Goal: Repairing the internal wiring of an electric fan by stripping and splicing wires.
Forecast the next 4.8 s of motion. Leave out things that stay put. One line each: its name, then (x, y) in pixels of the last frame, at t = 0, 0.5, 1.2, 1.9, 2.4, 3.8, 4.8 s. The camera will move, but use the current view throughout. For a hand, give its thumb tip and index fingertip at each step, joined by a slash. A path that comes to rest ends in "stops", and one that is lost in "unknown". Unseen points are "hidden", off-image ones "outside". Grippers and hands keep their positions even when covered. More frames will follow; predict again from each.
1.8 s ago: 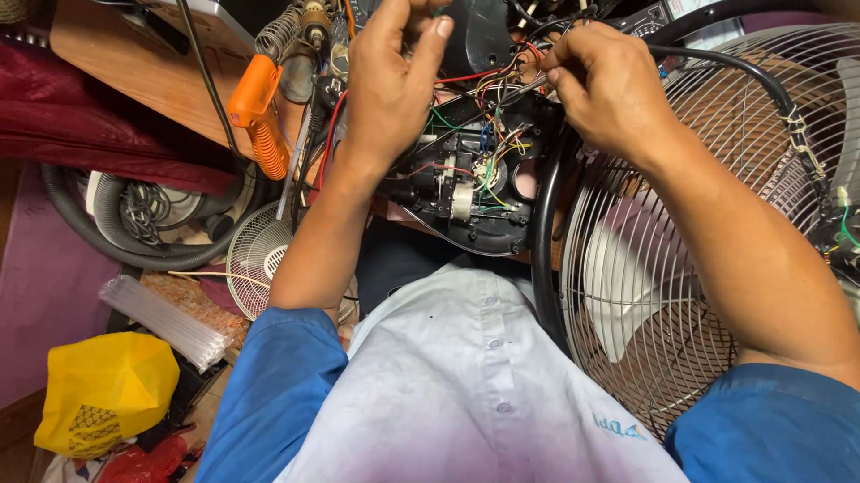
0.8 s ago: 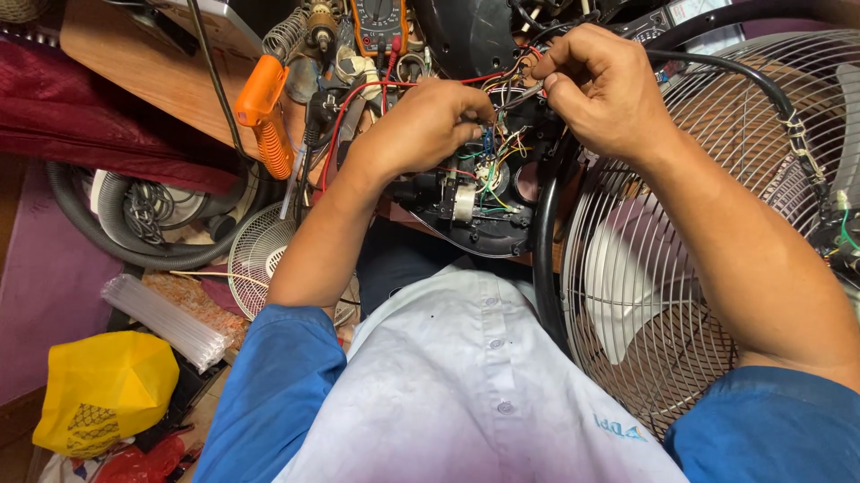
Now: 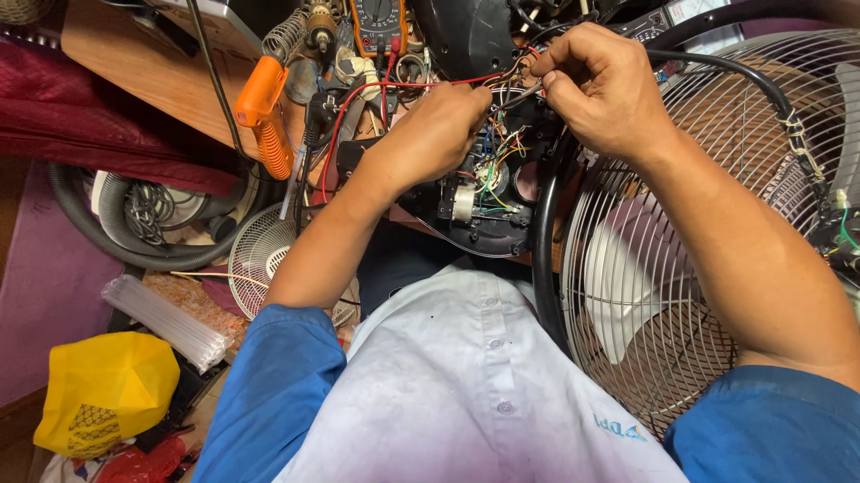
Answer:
bundle of coloured fan wires with grey sleeve: (515, 98) (513, 86) (510, 78) (502, 83) (518, 80) (495, 87) (519, 82)
left hand: (455, 125)/(468, 130) (464, 107)/(476, 98) (470, 59)/(451, 79) (452, 44)/(459, 28) (515, 83)/(531, 64) (385, 57)/(381, 46) (492, 118)/(508, 106)
right hand: (556, 77)/(542, 72) (553, 79)/(539, 74) (552, 79)/(537, 74) (552, 80)/(537, 73) (526, 96)/(530, 97) (552, 80)/(538, 73) (555, 75)/(529, 63)

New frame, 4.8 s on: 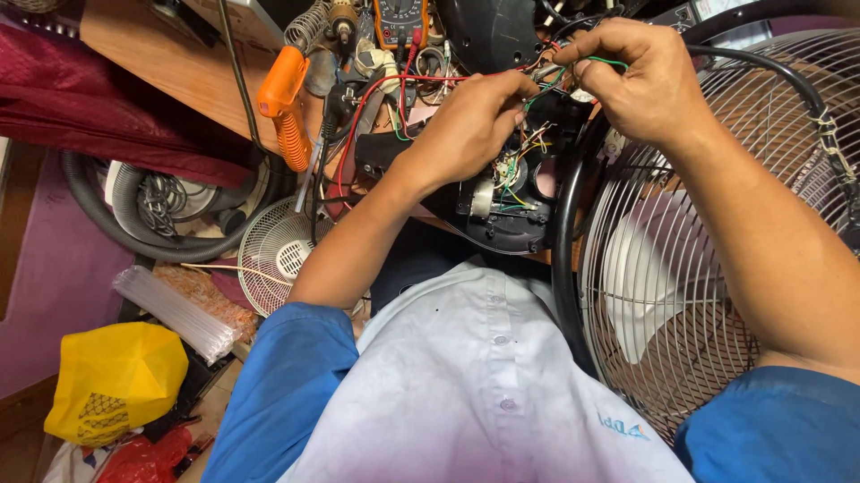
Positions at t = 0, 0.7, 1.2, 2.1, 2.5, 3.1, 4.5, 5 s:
bundle of coloured fan wires with grey sleeve: (547, 76) (531, 82) (527, 85) (524, 88) (538, 83) (530, 101) (529, 92) (530, 85)
left hand: (518, 112)/(534, 100) (482, 69)/(485, 45) (496, 100)/(500, 71) (485, 115)/(489, 99) (545, 110)/(536, 106) (528, 124)/(532, 99) (532, 163)/(527, 118) (501, 138)/(514, 110)
right hand: (584, 69)/(558, 56) (579, 79)/(556, 71) (572, 158)/(558, 173) (557, 105)/(541, 89) (535, 138)/(558, 132) (537, 108)/(538, 96) (552, 122)/(544, 108) (560, 90)/(567, 82)

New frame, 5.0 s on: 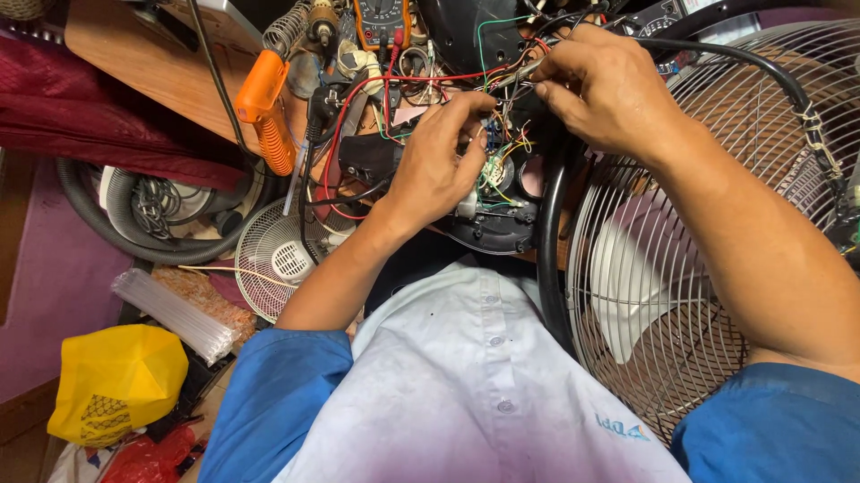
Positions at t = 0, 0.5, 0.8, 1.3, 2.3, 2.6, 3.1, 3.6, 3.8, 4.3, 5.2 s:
left hand: (481, 138)/(493, 109) (434, 138)/(427, 144) (466, 165)/(464, 163) (473, 158)/(471, 160) (491, 178)/(476, 177) (498, 158)/(492, 157) (499, 166)/(509, 150) (443, 155)/(442, 127) (449, 149)/(450, 125) (493, 105)/(499, 94) (491, 116)/(507, 103)
right hand: (542, 87)/(549, 79) (553, 70)/(550, 59) (545, 63)/(563, 60) (539, 73)/(559, 65) (516, 131)/(524, 130) (525, 152)/(519, 146) (517, 142)/(512, 119) (557, 135)/(533, 135) (562, 86)/(515, 84) (525, 80)/(534, 73) (546, 42)/(559, 75)

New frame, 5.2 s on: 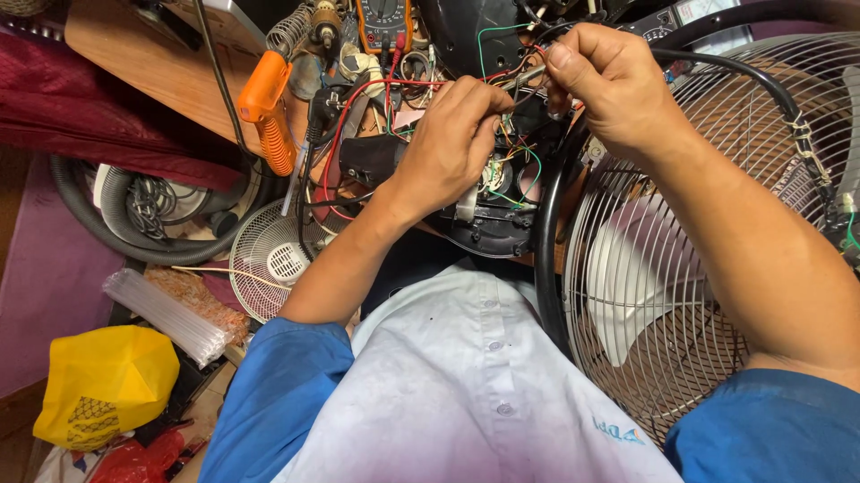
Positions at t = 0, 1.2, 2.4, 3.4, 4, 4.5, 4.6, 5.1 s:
bundle of coloured fan wires with grey sleeve: (519, 86) (504, 101) (504, 100) (504, 98) (506, 98) (509, 87) (520, 85) (507, 93)
left hand: (492, 121)/(507, 109) (466, 168)/(468, 165) (479, 151)/(475, 142) (477, 138)/(481, 129) (484, 141)/(488, 133) (514, 131)/(521, 118) (503, 122)/(509, 96) (456, 137)/(479, 112)
right hand: (547, 50)/(559, 83) (544, 138)/(543, 132) (553, 154)/(538, 147) (551, 144)/(550, 135) (529, 160)/(526, 112) (543, 109)/(540, 102) (556, 95)/(558, 93) (565, 78)/(564, 79)

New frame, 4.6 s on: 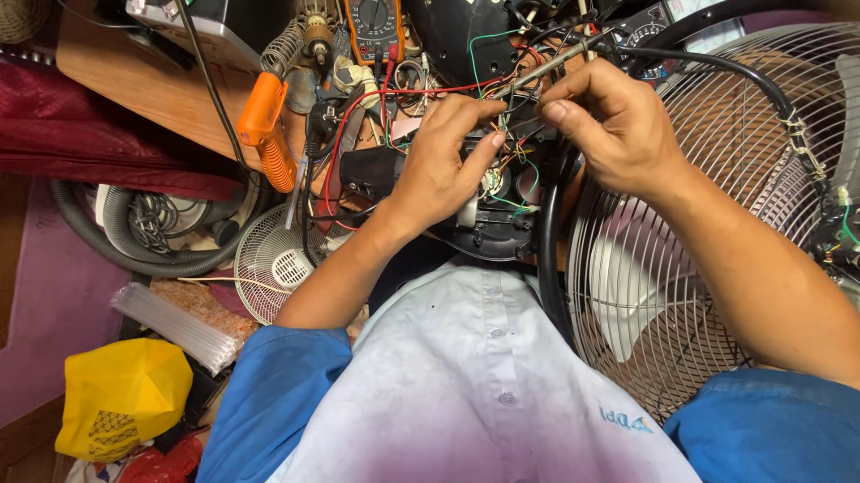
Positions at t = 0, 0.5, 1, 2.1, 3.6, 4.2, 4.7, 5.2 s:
bundle of coloured fan wires with grey sleeve: (515, 97) (502, 104) (504, 107) (502, 105) (506, 104) (496, 106) (490, 108) (494, 94)
red multimeter probe with lead: (437, 90) (437, 90) (437, 90) (437, 90) (437, 90) (437, 90) (458, 89) (461, 64)
left hand: (499, 134)/(504, 108) (454, 149)/(475, 123) (496, 146)/(481, 131) (489, 143)/(483, 138) (481, 134)/(481, 124) (390, 87)/(392, 73) (453, 100)/(447, 79) (446, 58)/(439, 52)
right hand: (550, 106)/(553, 103) (559, 88)/(558, 88) (539, 131)/(537, 118) (540, 124)/(538, 116) (559, 112)/(553, 100) (556, 110)/(549, 93) (568, 84)/(574, 64) (564, 93)/(564, 79)

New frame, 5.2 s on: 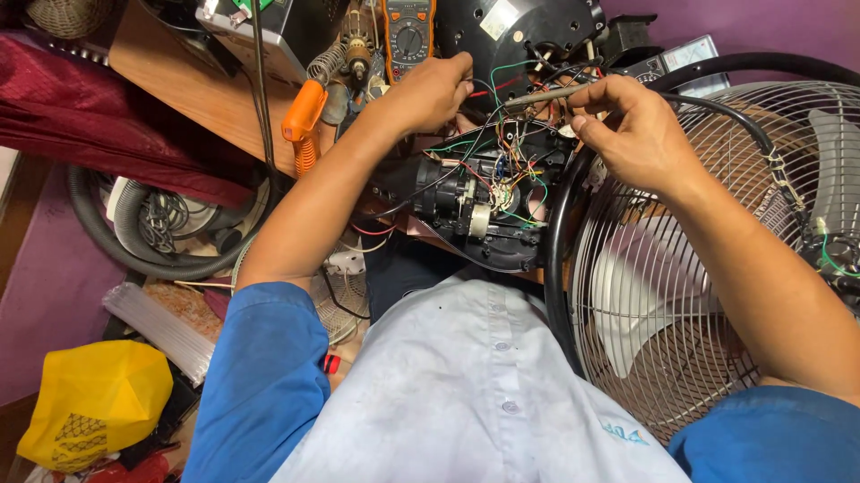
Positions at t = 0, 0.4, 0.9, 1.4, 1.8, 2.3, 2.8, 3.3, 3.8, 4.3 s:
red multimeter probe with lead: (484, 91) (502, 46) (508, 46) (486, 118) (514, 100) (530, 109) (401, 183) (403, 173) (404, 170) (405, 166)
black multimeter probe: hidden hidden hidden (623, 42) (616, 62) (553, 103) (601, 60) (575, 138) (551, 153) (553, 162)
left hand: (471, 86)/(464, 81) (481, 56)/(477, 64) (471, 88)/(489, 37) (464, 123)/(469, 122) (488, 112)/(505, 96) (518, 131)/(527, 87) (504, 152)/(516, 145) (499, 157)/(493, 151) (501, 164)/(502, 151) (499, 163)/(499, 155)
right hand: (576, 119)/(576, 109) (611, 66)/(588, 58) (582, 49)/(575, 58) (633, 56)/(625, 36) (594, 75)/(612, 82) (537, 116)/(562, 123) (599, 85)/(593, 40) (612, 148)/(594, 131) (566, 159)/(561, 153) (555, 161)/(553, 162)

